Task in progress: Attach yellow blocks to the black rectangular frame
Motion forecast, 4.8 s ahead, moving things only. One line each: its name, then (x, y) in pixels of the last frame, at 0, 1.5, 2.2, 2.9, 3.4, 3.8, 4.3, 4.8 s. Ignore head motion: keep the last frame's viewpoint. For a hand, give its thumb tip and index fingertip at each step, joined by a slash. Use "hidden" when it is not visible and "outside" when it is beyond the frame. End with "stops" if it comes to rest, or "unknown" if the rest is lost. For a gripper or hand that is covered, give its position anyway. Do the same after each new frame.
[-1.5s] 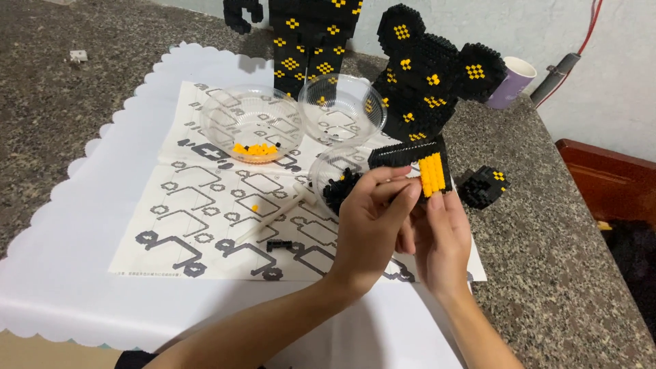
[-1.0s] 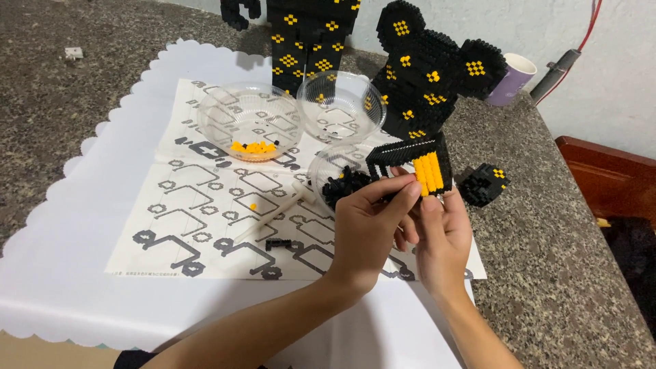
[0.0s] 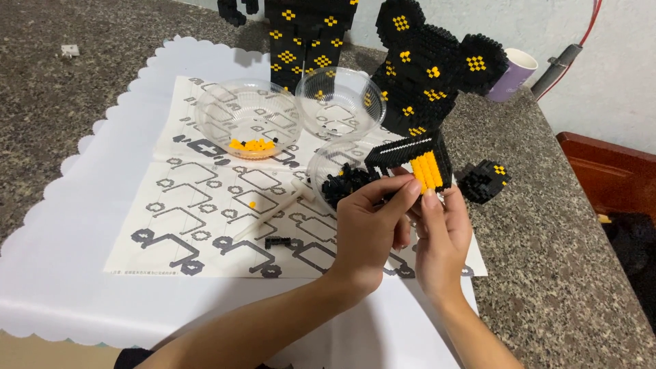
black block frame with yellow panel: (409, 165) (408, 164) (408, 165) (413, 165) (425, 166) (425, 169) (422, 169) (415, 168)
left hand: (415, 183)/(419, 181) (413, 182)/(414, 178) (415, 184)/(415, 178) (415, 183)/(418, 175) (410, 171)/(419, 163) (410, 171)/(420, 162) (419, 189)/(424, 167) (417, 187)/(418, 169)
right hand: (430, 197)/(419, 187) (430, 195)/(418, 209) (430, 195)/(423, 208) (435, 197)/(426, 201) (430, 205)/(431, 188) (432, 204)/(431, 184) (442, 203)/(434, 178) (438, 203)/(428, 179)

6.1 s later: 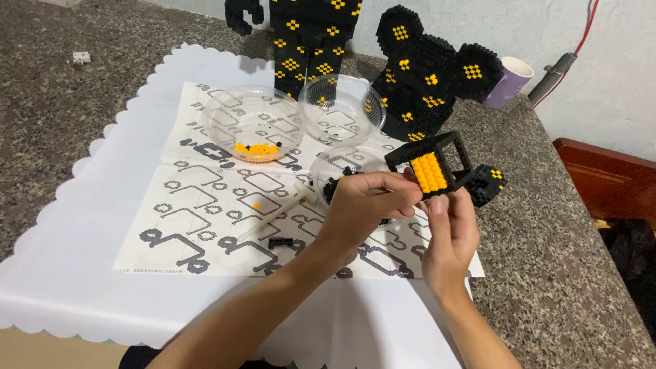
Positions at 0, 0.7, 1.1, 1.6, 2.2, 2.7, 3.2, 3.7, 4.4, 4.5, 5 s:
black block frame with yellow panel: (428, 167) (425, 167) (420, 168) (429, 166) (425, 166) (425, 168) (423, 167) (412, 169) (403, 167) stops
left hand: (415, 201)/(418, 186) (416, 203)/(416, 194) (416, 200)/(414, 191) (422, 195)/(420, 179) (415, 178)/(420, 173) (413, 179)/(419, 170) (420, 184)/(422, 173) (415, 185)/(413, 173) (414, 179)/(412, 175) stops
right hand: (441, 204)/(442, 180) (437, 204)/(431, 181) (437, 205)/(431, 184) (442, 197)/(435, 179) (432, 201)/(431, 178) (430, 202)/(430, 177) (432, 203)/(419, 186) (437, 181)/(424, 183) (427, 183)/(440, 168) stops

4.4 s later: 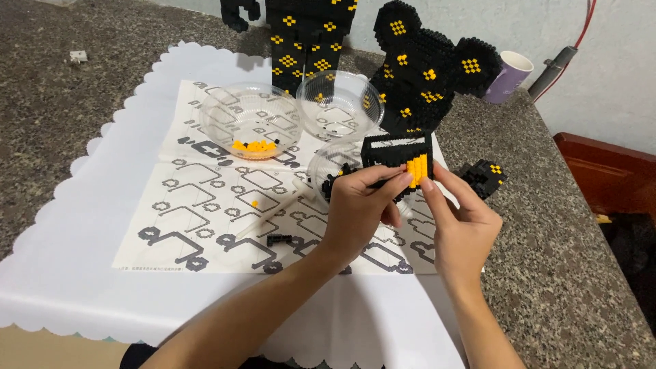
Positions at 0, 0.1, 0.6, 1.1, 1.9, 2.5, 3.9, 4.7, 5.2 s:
right hand: (423, 179)/(436, 164) (427, 179)/(438, 166) (423, 179)/(437, 167) (425, 179)/(439, 168) (432, 182)/(441, 168) (428, 187)/(440, 164) (425, 184)/(435, 179) stops

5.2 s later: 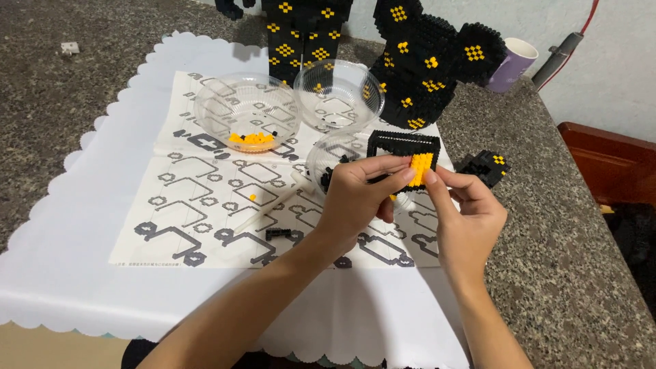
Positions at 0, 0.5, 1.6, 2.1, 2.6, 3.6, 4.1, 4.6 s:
right hand: (425, 171)/(434, 170) (437, 164)/(440, 161) (442, 167)/(438, 169) (435, 171)/(435, 173) (435, 172)/(435, 175) (425, 173)/(427, 166) (432, 171)/(434, 169) (435, 172)/(437, 169)

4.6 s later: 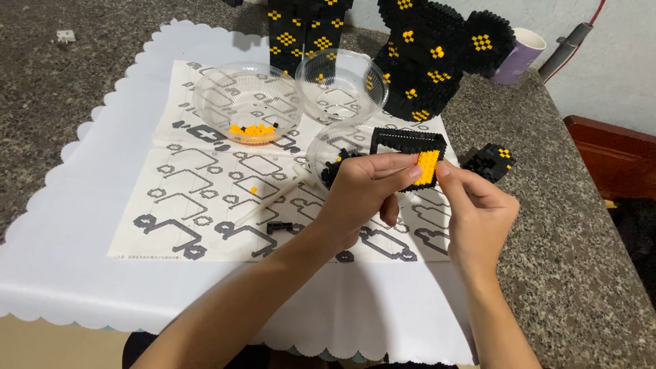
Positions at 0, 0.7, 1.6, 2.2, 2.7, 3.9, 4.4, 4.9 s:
left hand: (415, 172)/(418, 159) (414, 165)/(415, 154) (419, 166)/(419, 161) (418, 167)/(419, 161) (413, 155)/(413, 153) (417, 160)/(416, 156) stops
right hand: (441, 165)/(443, 162) (438, 165)/(438, 160) (440, 162)/(438, 167) (440, 167)/(438, 168) (428, 171)/(432, 162) stops

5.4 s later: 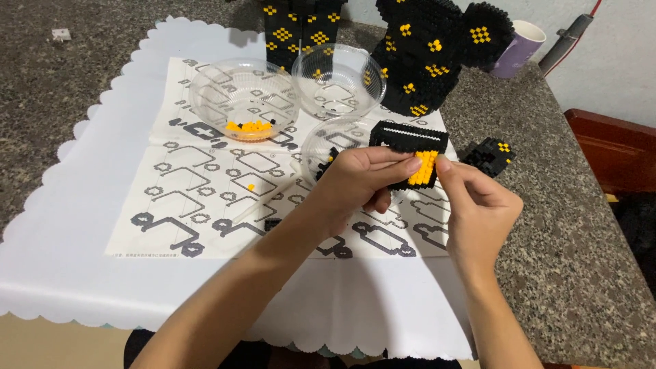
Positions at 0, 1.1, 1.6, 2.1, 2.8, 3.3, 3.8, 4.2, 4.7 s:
left hand: (415, 166)/(416, 159) (415, 166)/(409, 167) (412, 163)/(407, 164) (413, 160)/(412, 165) (406, 164)/(409, 163) (403, 168)/(411, 157) (405, 168)/(412, 154) (407, 165)/(413, 152) (399, 161)/(406, 153)
right hand: (440, 160)/(437, 168) (434, 161)/(432, 169) (434, 159)/(432, 166) (435, 158)/(432, 167) (430, 165)/(422, 166) (425, 168)/(427, 150) (426, 170)/(430, 149) (432, 170)/(432, 145) (422, 174)/(433, 145)

